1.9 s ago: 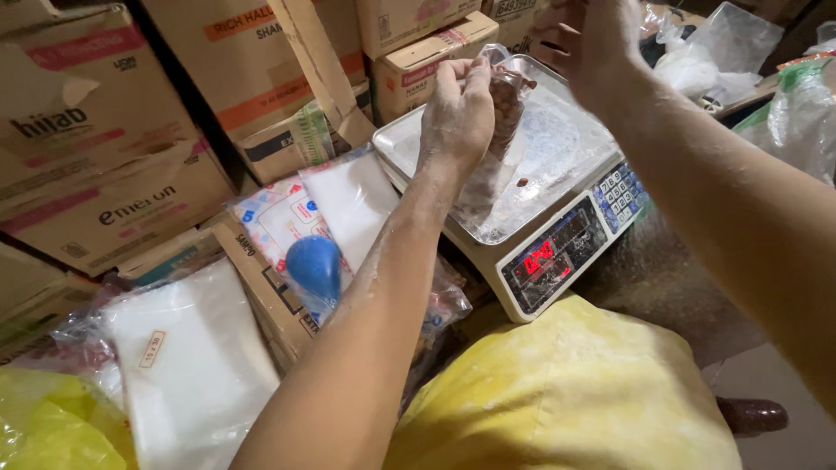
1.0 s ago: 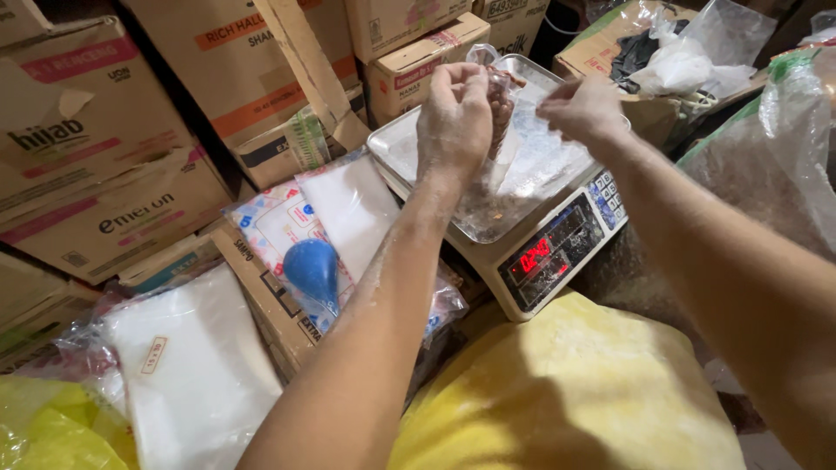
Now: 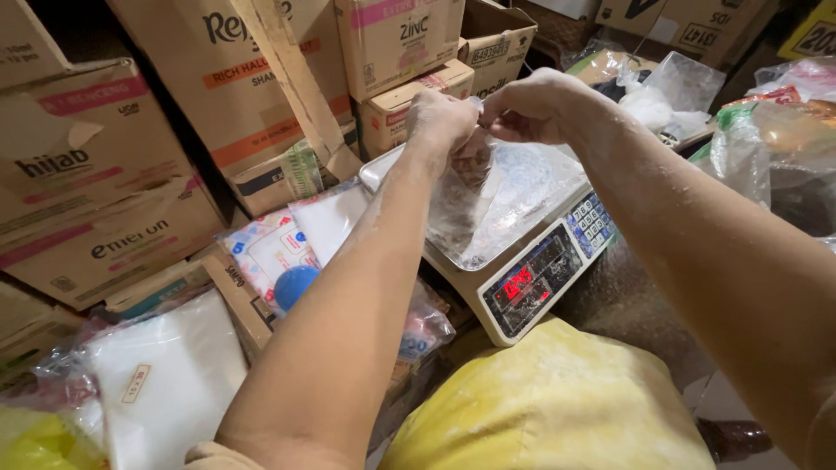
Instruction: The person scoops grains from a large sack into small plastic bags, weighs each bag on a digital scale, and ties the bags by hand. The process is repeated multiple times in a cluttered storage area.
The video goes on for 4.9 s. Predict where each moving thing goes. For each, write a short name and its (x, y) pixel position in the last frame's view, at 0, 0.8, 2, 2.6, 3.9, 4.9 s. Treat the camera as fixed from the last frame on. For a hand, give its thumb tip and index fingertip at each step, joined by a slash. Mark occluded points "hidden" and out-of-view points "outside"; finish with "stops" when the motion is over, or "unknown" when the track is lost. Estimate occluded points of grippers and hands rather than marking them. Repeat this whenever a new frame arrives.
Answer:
left hand: (475, 107)/(466, 117) (458, 110)/(462, 110) (457, 105)/(443, 92) (531, 44)/(502, 68) (763, 190)/(744, 186) (587, 124)/(566, 111)
right hand: (483, 117)/(485, 114) (480, 131)/(487, 126) (506, 98)/(498, 90) (562, 92)/(556, 75) (724, 197)/(718, 195) (596, 44)/(594, 47)

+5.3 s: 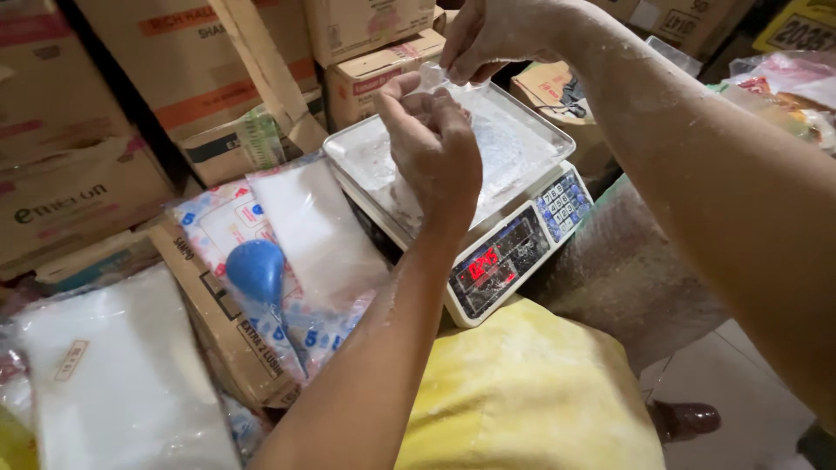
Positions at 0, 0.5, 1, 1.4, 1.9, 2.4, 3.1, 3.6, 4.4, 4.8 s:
small clear plastic bag of peanuts: (431, 104) (441, 129) (441, 135) (446, 130) (446, 130) (446, 130) (450, 147) (480, 70) (521, 418) outside
left hand: (440, 99)/(420, 80) (386, 103)/(366, 88) (401, 133)/(379, 112) (409, 132)/(388, 110) (411, 128)/(390, 110) (412, 125)/(391, 111) (460, 71)/(422, 77) (481, 48)/(455, 25) (498, 299)/(503, 291) (508, 380)/(521, 367)
right hand: (455, 73)/(447, 64) (461, 64)/(453, 52) (485, 65)/(486, 63) (492, 60)/(497, 66) (489, 56)/(500, 72) (487, 45)/(503, 74) (475, 91)/(491, 123) (537, 0)/(521, 29) (602, 332)/(608, 359) (582, 438)/(575, 392)

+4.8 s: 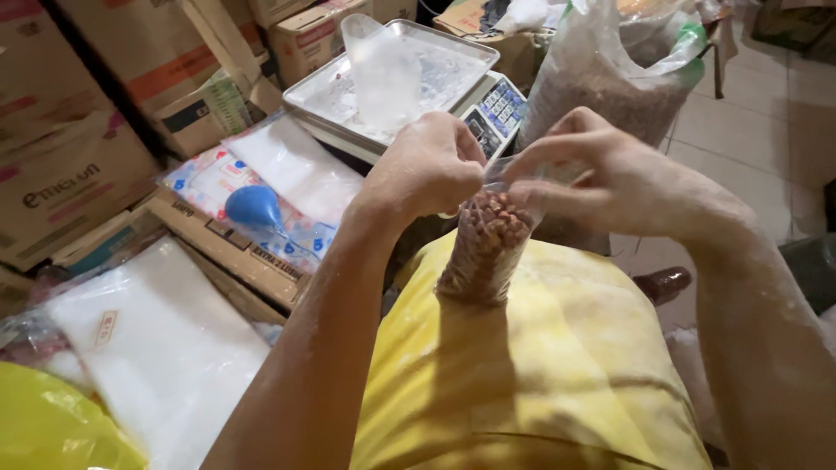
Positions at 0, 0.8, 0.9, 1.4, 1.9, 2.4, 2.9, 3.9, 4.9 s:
small clear plastic bag of peanuts: (486, 242) (477, 263) (473, 267) (474, 253) (480, 242) (486, 223) (479, 225) (475, 246) (496, 224)
left hand: (462, 173)/(472, 171) (493, 181)/(500, 187) (502, 189)/(509, 195) (492, 191)/(484, 151) (479, 180)/(481, 182) (476, 171)/(478, 171) (465, 182)/(470, 175) (503, 170)/(506, 163) (516, 232)/(513, 197)
right hand: (528, 209)/(520, 188) (492, 237)/(488, 201) (489, 234)/(488, 213) (506, 202)/(481, 204) (526, 200)/(498, 202) (553, 183)/(518, 184) (462, 270)/(474, 203) (503, 187)/(481, 199) (536, 205)/(523, 238)

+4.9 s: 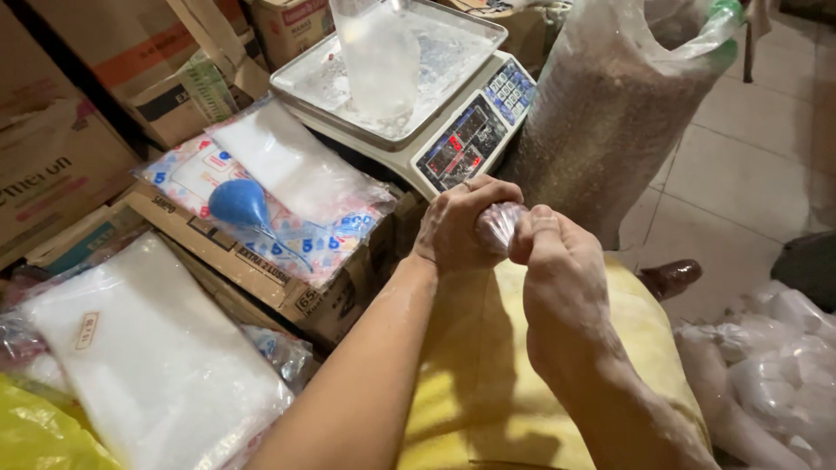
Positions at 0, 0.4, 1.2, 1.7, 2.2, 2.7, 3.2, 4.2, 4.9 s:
small clear plastic bag of peanuts: (499, 228) (505, 217) (518, 213) (517, 212) (489, 224) (496, 229) (499, 221) (504, 236) (501, 258)
left hand: (521, 235)/(518, 198) (524, 233)/(525, 195) (534, 170)/(548, 155) (528, 153)/(547, 166) (489, 121)/(501, 153) (496, 116)/(513, 146) (531, 166)/(546, 176) (537, 171)/(559, 184) (546, 187)/(561, 206)
right hand: (543, 209)/(529, 245) (561, 183)/(547, 223) (550, 106)/(544, 130) (523, 92)/(522, 118) (560, 118)/(531, 123) (556, 117)/(518, 128) (547, 89)/(510, 104) (543, 122)/(519, 154) (555, 121)/(524, 140)

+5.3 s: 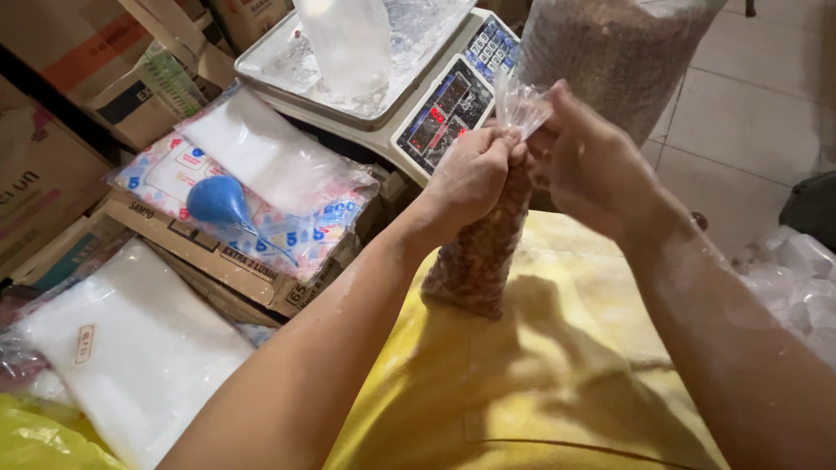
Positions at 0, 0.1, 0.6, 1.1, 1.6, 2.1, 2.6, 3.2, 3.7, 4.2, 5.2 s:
small clear plastic bag of peanuts: (485, 235) (487, 235) (498, 189) (502, 174) (505, 161) (491, 184) (478, 184) (583, 53) (497, 143) (494, 220) (483, 233)
left hand: (513, 138)/(523, 164) (513, 132)/(524, 162) (553, 131)/(533, 140) (521, 162)/(515, 158) (527, 161)/(511, 160) (519, 113)/(534, 132) (523, 133)/(520, 130) (547, 17)/(542, 27) (498, 88)/(510, 75) (506, 145)/(513, 129) (473, 142)/(431, 104)
right hand: (552, 92)/(507, 114) (538, 108)/(497, 130) (566, 58)/(542, 99) (492, 157)/(477, 170) (525, 125)/(511, 156) (570, 22)/(563, 43) (588, 134)/(579, 153) (533, 52)/(494, 43) (523, 99)/(521, 106) (530, 119)/(515, 137) (488, 163)/(493, 150)

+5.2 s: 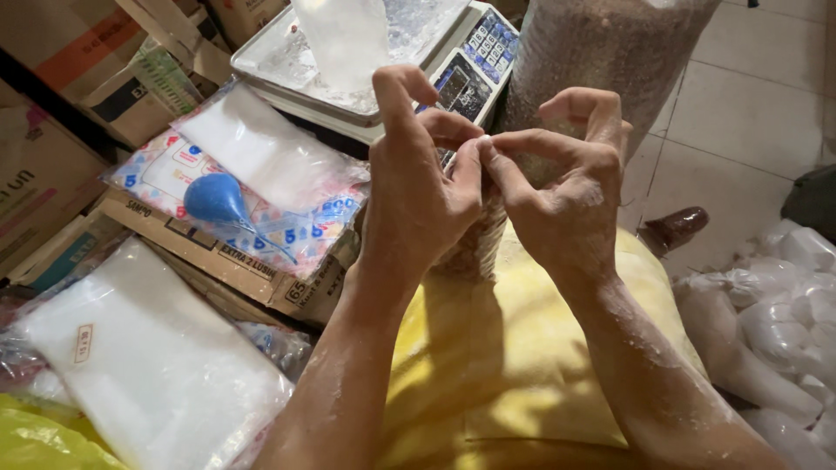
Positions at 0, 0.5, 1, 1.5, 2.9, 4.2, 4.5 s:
small clear plastic bag of peanuts: (481, 225) (481, 228) (480, 224) (483, 227) (480, 216) (601, 222) (768, 211)
left hand: (470, 133)/(428, 94) (471, 141)/(426, 102) (473, 153)/(474, 136) (490, 164)/(487, 158) (489, 149)/(491, 108) (622, 133)/(611, 133) (737, 219)/(709, 192)
right hand: (486, 154)/(491, 141) (485, 154)/(496, 152) (515, 156)/(494, 153) (516, 174)/(511, 154) (500, 134)/(493, 138) (621, 213)/(584, 199) (797, 191)/(770, 189)

